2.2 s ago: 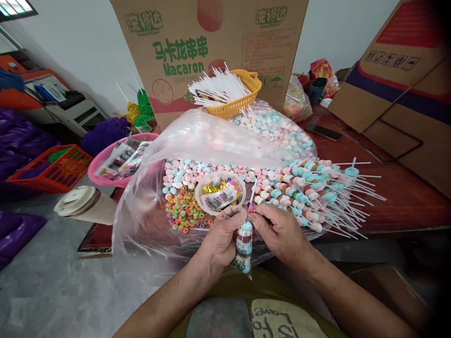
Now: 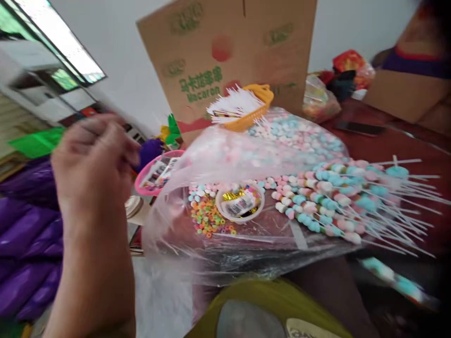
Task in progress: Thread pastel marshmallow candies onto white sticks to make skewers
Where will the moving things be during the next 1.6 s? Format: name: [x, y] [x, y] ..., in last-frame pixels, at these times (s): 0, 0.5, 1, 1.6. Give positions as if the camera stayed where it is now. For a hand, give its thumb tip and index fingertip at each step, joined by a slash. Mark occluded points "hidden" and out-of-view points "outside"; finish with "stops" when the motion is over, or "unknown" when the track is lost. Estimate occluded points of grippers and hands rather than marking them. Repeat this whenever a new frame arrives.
clear printed candy wrapper: hidden [243, 201] [283, 260] [280, 244]
left hand: [147, 141]/[151, 134] [245, 201]/[240, 198] [262, 259]/[268, 266] [280, 245]/[277, 250]

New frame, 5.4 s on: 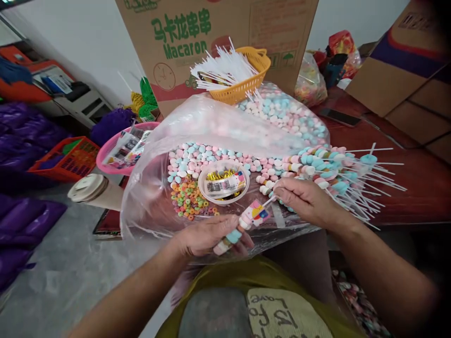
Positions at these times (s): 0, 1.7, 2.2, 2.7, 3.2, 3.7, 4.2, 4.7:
marshmallow skewer: [238, 230] [239, 248] [194, 241] [199, 230] [247, 229] [238, 235] [237, 239] [237, 243]
clear printed candy wrapper: [245, 223] [239, 248] [194, 237] [200, 228] [248, 226] [239, 233] [238, 237] [238, 241]
gold twist tie: hidden hidden hidden hidden [258, 210] [245, 209] [243, 218] [254, 218]
left hand: [236, 220]/[249, 230] [235, 246]/[238, 248] [204, 219]/[205, 223] [206, 208]/[208, 219] [259, 216]/[255, 226] [249, 215]/[246, 224] [248, 211]/[250, 217] [244, 215]/[241, 230]
right hand: [278, 192]/[288, 204] [244, 241]/[251, 253] [232, 164]/[233, 166] [235, 160]/[238, 163] [268, 213]/[266, 223] [245, 213]/[251, 230] [241, 219]/[248, 234] [243, 217]/[251, 228]

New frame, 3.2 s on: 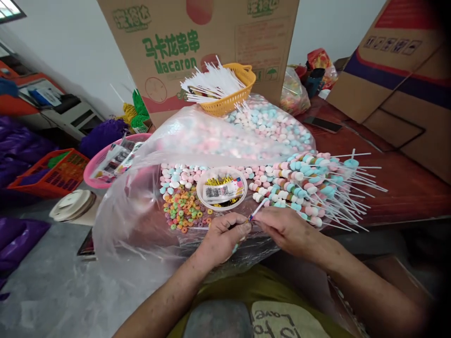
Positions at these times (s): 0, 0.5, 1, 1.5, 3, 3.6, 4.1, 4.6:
marshmallow skewer: [240, 238] [232, 246] [231, 249] [231, 254] [267, 209] [258, 261] hidden hidden
clear printed candy wrapper: [241, 236] [233, 243] [231, 248] [232, 252] [266, 213] [258, 261] hidden hidden
gold twist tie: [250, 219] [238, 218] [236, 228] [247, 227] [262, 238] [270, 237] hidden hidden
left hand: [252, 225]/[248, 236] [242, 224]/[240, 233] [240, 220]/[243, 226] [237, 224]/[235, 240] unknown
right hand: [260, 222]/[259, 232] [238, 222]/[245, 239] [234, 229]/[242, 244] [236, 226]/[244, 237] [272, 225]/[280, 242] [277, 236]/[287, 252] unknown

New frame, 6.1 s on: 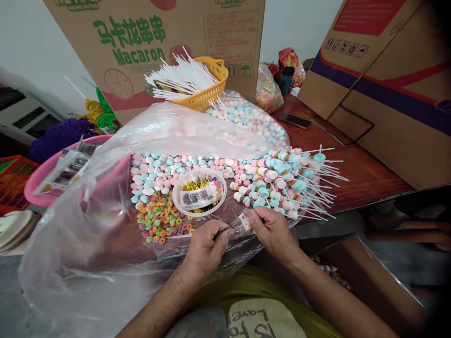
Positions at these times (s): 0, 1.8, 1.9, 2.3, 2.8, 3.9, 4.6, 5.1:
marshmallow skewer: hidden [253, 233] [251, 232] [254, 239] [244, 239] [235, 234] [237, 226] [241, 242]
clear printed candy wrapper: [237, 226] [240, 233] [241, 234] [247, 239] [238, 242] [234, 237] [236, 227] [241, 244]
left hand: [228, 231]/[228, 238] [244, 238]/[231, 229] [250, 243]/[235, 229] [265, 264]/[246, 241] [238, 265]/[233, 233] [240, 238]/[232, 229] [231, 230]/[227, 221] [250, 269]/[243, 255]

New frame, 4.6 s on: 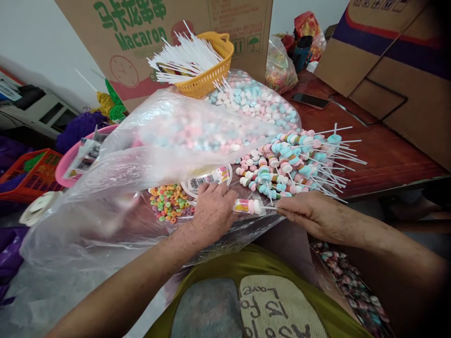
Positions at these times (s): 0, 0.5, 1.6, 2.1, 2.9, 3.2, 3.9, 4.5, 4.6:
marshmallow skewer: [241, 206] [245, 219] hidden [234, 232] [222, 240] [211, 254] [178, 243] [193, 236] [201, 237]
clear printed candy wrapper: [240, 206] [244, 219] hidden [239, 227] [223, 236] [211, 254] [178, 243] [193, 236] [201, 237]
left hand: [235, 210]/[232, 202] [253, 243]/[246, 231] [255, 216]/[257, 200] [245, 222]/[244, 236] [237, 218]/[235, 232] [233, 233]/[228, 243] [184, 220]/[186, 235] [202, 207]/[204, 219] [209, 208]/[209, 222]
right hand: [281, 213]/[290, 224] [300, 217]/[298, 226] [249, 211]/[251, 217] [254, 204]/[265, 214] [240, 200]/[244, 212] [237, 230]/[229, 228] [194, 178]/[201, 181] [209, 211]/[205, 217] [213, 212]/[200, 210]

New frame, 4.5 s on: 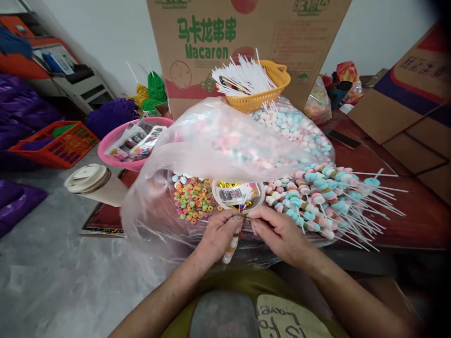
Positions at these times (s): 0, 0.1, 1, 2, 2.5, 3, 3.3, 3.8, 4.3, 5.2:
marshmallow skewer: [232, 244] [239, 247] [249, 256] [305, 273] hidden hidden hidden hidden hidden hidden
clear printed candy wrapper: [232, 244] [239, 247] [249, 256] [305, 273] hidden hidden hidden hidden hidden hidden
clear printed candy wrapper: hidden hidden [240, 195] [240, 195] [240, 195] [247, 193] [292, 225] [288, 232] [276, 222] [281, 218]
gold twist tie: [244, 216] [248, 218] [259, 226] [311, 237] hidden hidden hidden hidden hidden hidden
left hand: [244, 217]/[242, 229] [250, 220]/[247, 234] [260, 233]/[259, 229] [313, 227]/[307, 257] [313, 232]/[295, 230] [249, 184]/[245, 186] [276, 218]/[275, 225] [286, 235]/[276, 246] [268, 228]/[264, 236] [265, 227]/[268, 229]
right hand: [254, 223]/[247, 228] [257, 224]/[242, 219] [262, 234]/[264, 248] [318, 239]/[318, 256] unknown

